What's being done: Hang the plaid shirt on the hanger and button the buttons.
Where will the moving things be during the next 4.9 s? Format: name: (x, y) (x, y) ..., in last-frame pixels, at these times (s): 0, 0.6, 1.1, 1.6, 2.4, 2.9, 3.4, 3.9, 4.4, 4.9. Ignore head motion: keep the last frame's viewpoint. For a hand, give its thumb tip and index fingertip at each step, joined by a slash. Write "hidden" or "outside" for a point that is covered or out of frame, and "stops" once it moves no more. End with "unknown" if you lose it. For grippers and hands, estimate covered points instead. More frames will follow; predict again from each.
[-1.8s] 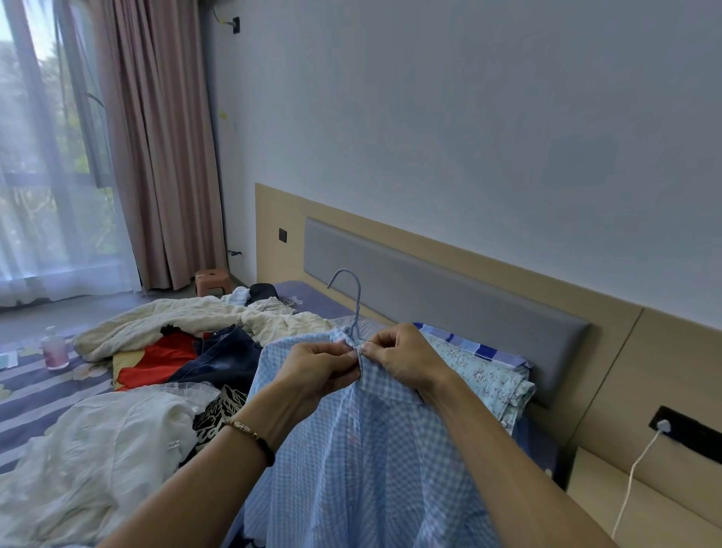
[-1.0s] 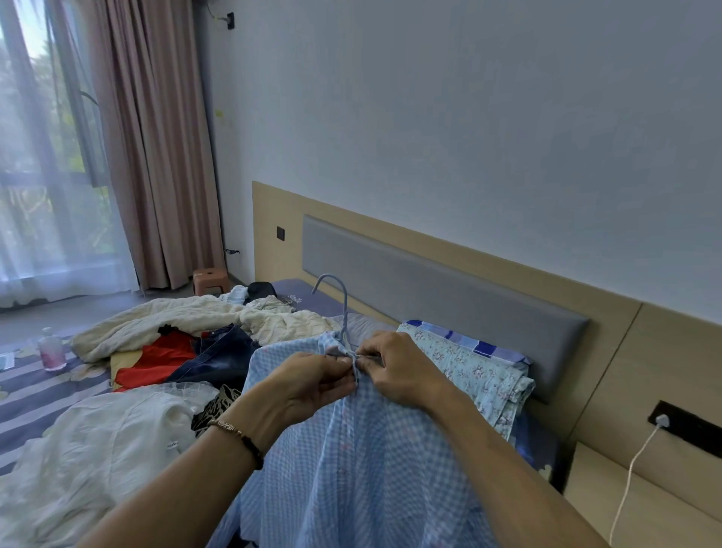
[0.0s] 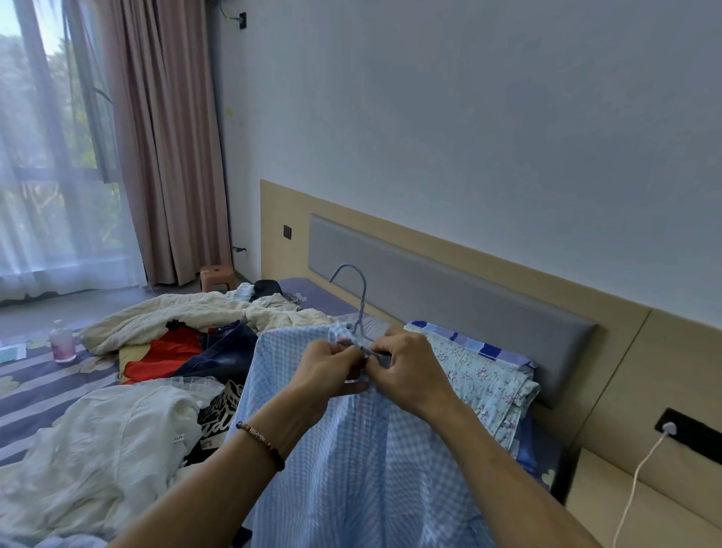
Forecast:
light blue plaid shirt: (361, 452) (368, 445) (376, 441) (410, 466) outside outside (327, 543) outside stops
light blue wire hanger: (360, 320) (373, 312) (378, 309) (429, 328) (562, 333) (388, 442) (305, 456) (304, 472) stops
left hand: (363, 354)/(367, 366) (347, 335)/(346, 347) (338, 336)/(338, 329) (394, 378)/(385, 361) (598, 419)/(585, 430) (384, 479)/(372, 493) (292, 474)/(288, 485) (326, 536)/(304, 536) outside outside
right hand: (367, 355)/(373, 372) (375, 333)/(374, 348) (397, 326)/(387, 321) (453, 339)/(444, 335) (626, 354)/(614, 358) (412, 442)/(406, 443) (340, 459)/(337, 458) (335, 539)/(324, 541) (316, 547)/outside outside

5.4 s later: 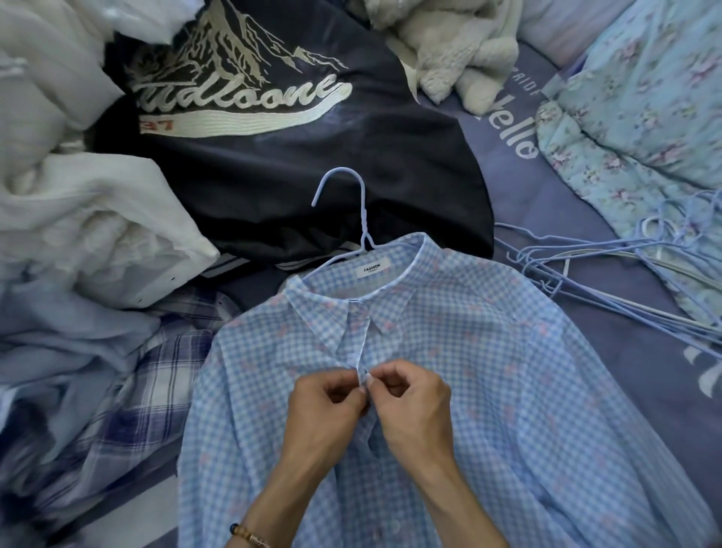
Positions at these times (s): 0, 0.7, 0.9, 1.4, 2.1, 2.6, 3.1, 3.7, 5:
light blue plaid shirt: (400, 418) (403, 422) (402, 418) (399, 424) (403, 431) (405, 441) (398, 449) (398, 452) (397, 455)
left hand: (361, 390)/(387, 385) (365, 368)/(370, 378) (359, 369)/(364, 378) (366, 374)/(374, 383) (379, 431)/(361, 382) (351, 441)/(352, 459) (376, 448)/(383, 463) (382, 454)/(382, 463) (370, 441)/(372, 453)
right hand: (369, 380)/(364, 384) (370, 370)/(363, 375) (380, 369)/(374, 366) (375, 370)/(371, 377) (420, 409)/(404, 412) (375, 430)/(376, 443) (383, 447)/(380, 450) (389, 445)/(382, 448) (375, 463)/(377, 471)

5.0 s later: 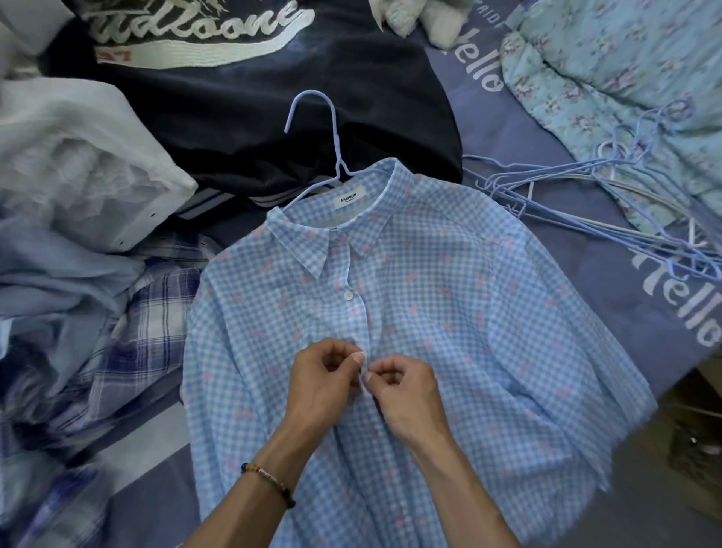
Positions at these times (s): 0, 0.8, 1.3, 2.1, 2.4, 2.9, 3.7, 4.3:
light blue plaid shirt: (384, 362) (385, 378) (394, 394) (391, 393) (392, 387) (394, 388) (390, 395) (401, 431)
left hand: (358, 352)/(361, 361) (366, 437)/(361, 456) (398, 449)/(394, 454) (395, 439)/(401, 453) (398, 442)/(406, 461) (394, 447)/(393, 464) (363, 531)/outside outside
right hand: (365, 371)/(366, 376) (375, 433)/(378, 434) (412, 441)/(411, 443) (400, 448)/(394, 450) (403, 446)/(395, 443) (401, 446)/(411, 434) (392, 514)/(393, 514) (459, 540)/(456, 544)

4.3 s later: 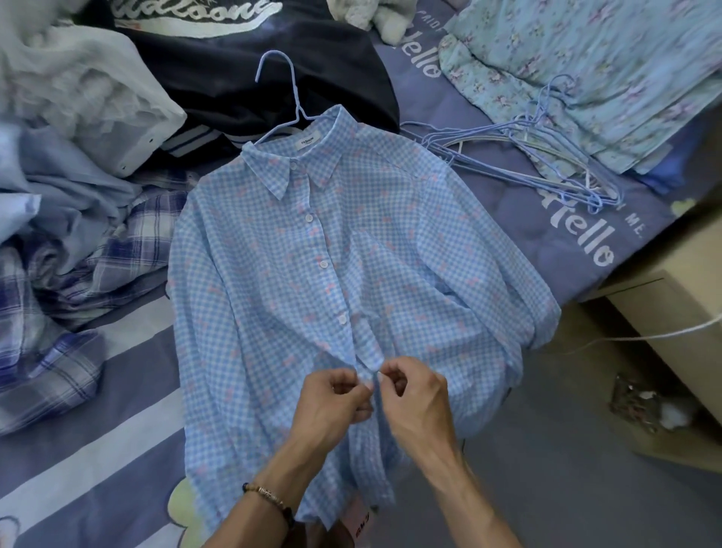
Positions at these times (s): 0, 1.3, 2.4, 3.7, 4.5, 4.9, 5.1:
left hand: (369, 383)/(361, 404) (360, 381)/(364, 390) (344, 400)/(328, 402) (361, 509)/(365, 515) (374, 510)/(375, 525) (384, 509)/(378, 531) (390, 515)/(387, 529)
right hand: (382, 375)/(379, 375) (364, 381)/(359, 381) (371, 425)/(362, 426) (420, 469)/(416, 475) (415, 500)/(410, 502) (397, 506)/(391, 508) (399, 502)/(393, 504)

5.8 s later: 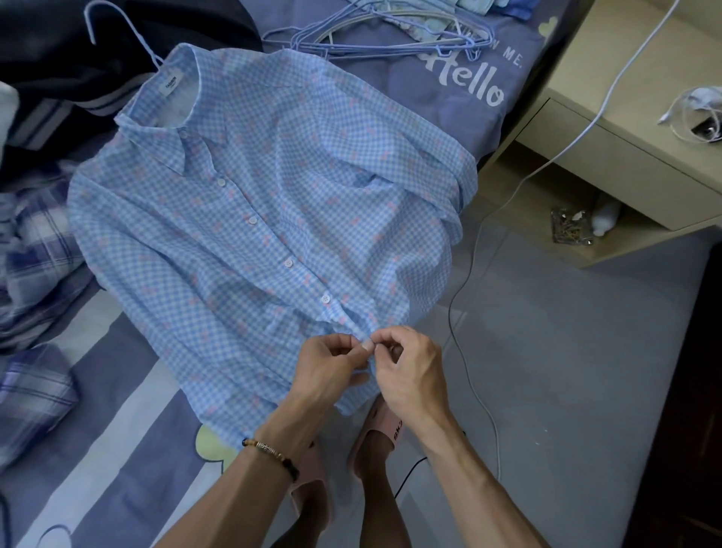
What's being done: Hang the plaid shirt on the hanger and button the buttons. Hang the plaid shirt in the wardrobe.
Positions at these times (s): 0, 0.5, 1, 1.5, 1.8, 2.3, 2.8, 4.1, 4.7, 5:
light blue plaid shirt: (280, 237) (281, 239) (280, 240) (280, 239) (279, 242) (296, 236) (296, 236) outside outside hidden
left hand: (372, 342)/(370, 357) (353, 333)/(353, 347) (349, 325)/(345, 338) (344, 299)/(343, 312) (337, 276)/(338, 287) (266, 231)/(262, 229) (129, 132)/(94, 98) unknown
right hand: (381, 346)/(369, 349) (367, 333)/(360, 335) (354, 325)/(354, 332) (353, 338)/(359, 352) (404, 325)/(403, 338) (302, 229)/(306, 226) (173, 99)/(170, 74) unknown

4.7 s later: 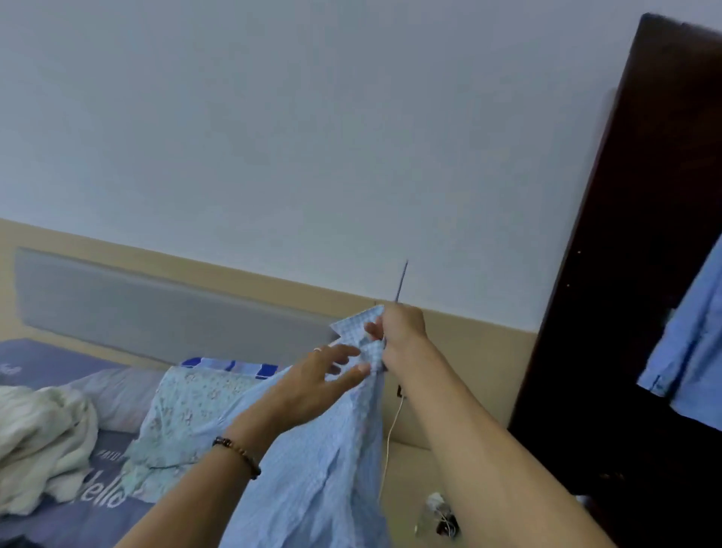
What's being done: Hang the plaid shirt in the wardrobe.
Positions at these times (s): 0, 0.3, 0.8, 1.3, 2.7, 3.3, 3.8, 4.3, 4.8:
light blue plaid shirt: (310, 463) (336, 407) (482, 344) (663, 295) outside outside outside hidden hidden
light blue wire hanger: (395, 305) (416, 271) (557, 241) outside outside outside hidden hidden hidden
left hand: (368, 369)/(362, 350) (338, 332)/(376, 307) (491, 257)/(514, 243) (605, 250)/(635, 227) outside (716, 236)/(697, 224) (602, 298)/(578, 282) (407, 390)/(380, 382) outside
right hand: (390, 316)/(380, 311) (405, 282)/(400, 272) (547, 256)/(538, 253) (712, 218)/(705, 218) outside outside (625, 275)/(629, 257) (433, 348)/(424, 329) (174, 486)/(180, 467)

